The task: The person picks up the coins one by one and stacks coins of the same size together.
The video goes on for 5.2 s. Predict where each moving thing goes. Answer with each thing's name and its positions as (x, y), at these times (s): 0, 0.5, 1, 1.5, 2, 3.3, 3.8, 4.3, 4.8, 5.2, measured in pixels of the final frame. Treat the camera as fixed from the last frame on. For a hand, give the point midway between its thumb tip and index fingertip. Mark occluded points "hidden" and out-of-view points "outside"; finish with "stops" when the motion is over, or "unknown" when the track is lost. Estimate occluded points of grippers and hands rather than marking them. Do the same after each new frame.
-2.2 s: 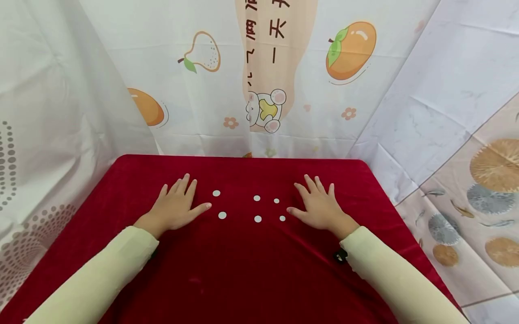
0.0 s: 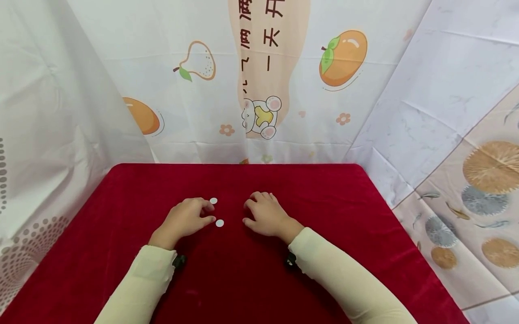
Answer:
large white coin: (220, 223) (220, 223) (220, 223) (220, 223) (219, 223) (219, 222) (223, 219) (229, 220) (235, 226) (240, 233)
left hand: (210, 217) (211, 221) (212, 225) (213, 227) (214, 227) (213, 226) (216, 223) (223, 225) (229, 230) (234, 236)
right hand: (242, 216) (236, 219) (226, 224) (221, 225) (219, 225) (219, 225) (222, 223) (228, 223) (235, 230) (240, 237)

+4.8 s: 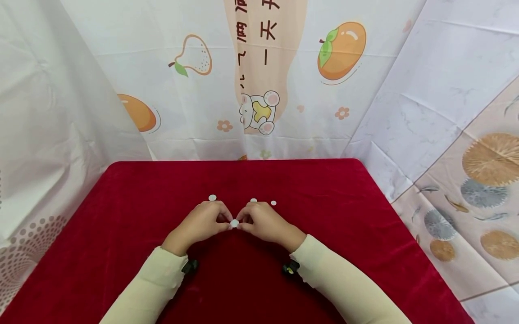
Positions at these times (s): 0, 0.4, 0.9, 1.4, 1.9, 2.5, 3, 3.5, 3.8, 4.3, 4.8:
large white coin: (234, 223) (239, 230) (242, 237) stops
left hand: (229, 227) (233, 233) (236, 242) (237, 243) (237, 243) (237, 243) (237, 242) (237, 243) (236, 243) (235, 231) (230, 202)
right hand: (234, 227) (239, 234) (243, 240) stops

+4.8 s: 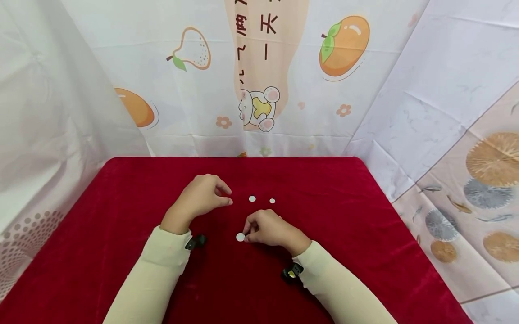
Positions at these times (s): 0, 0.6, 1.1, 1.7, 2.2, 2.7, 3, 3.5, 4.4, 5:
left hand: (228, 200) (218, 190) (214, 190) (211, 193) (209, 193) (209, 194) (209, 195) (208, 196) (207, 199) (207, 201)

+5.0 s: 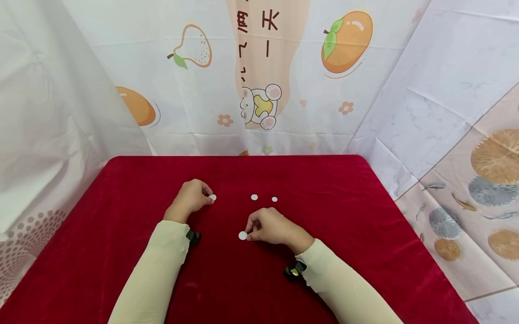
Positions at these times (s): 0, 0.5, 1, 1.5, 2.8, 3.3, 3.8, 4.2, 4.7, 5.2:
large white coin: (212, 197) (213, 197) (214, 198) (214, 199) (221, 198) (223, 202) (231, 210) (235, 216) (238, 223) (240, 229)
left hand: (209, 199) (209, 200) (209, 201) (210, 201) (217, 201) (219, 206) (226, 214) (230, 221) (232, 227) (236, 233)

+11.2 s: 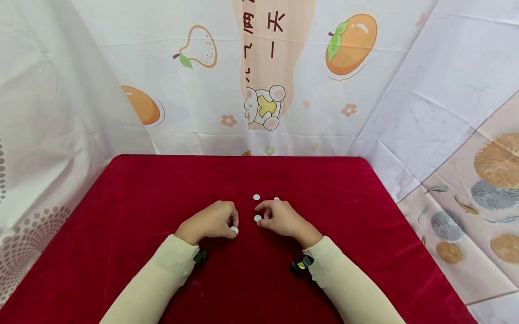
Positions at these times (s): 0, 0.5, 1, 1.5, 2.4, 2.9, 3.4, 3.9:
medium white coin: (257, 218) (257, 218) (257, 218) (257, 219) (257, 220) (257, 220) (255, 223) (251, 228)
right hand: (255, 219) (256, 220) (255, 221) (255, 222) (255, 224) (256, 224) (253, 227) (250, 231)

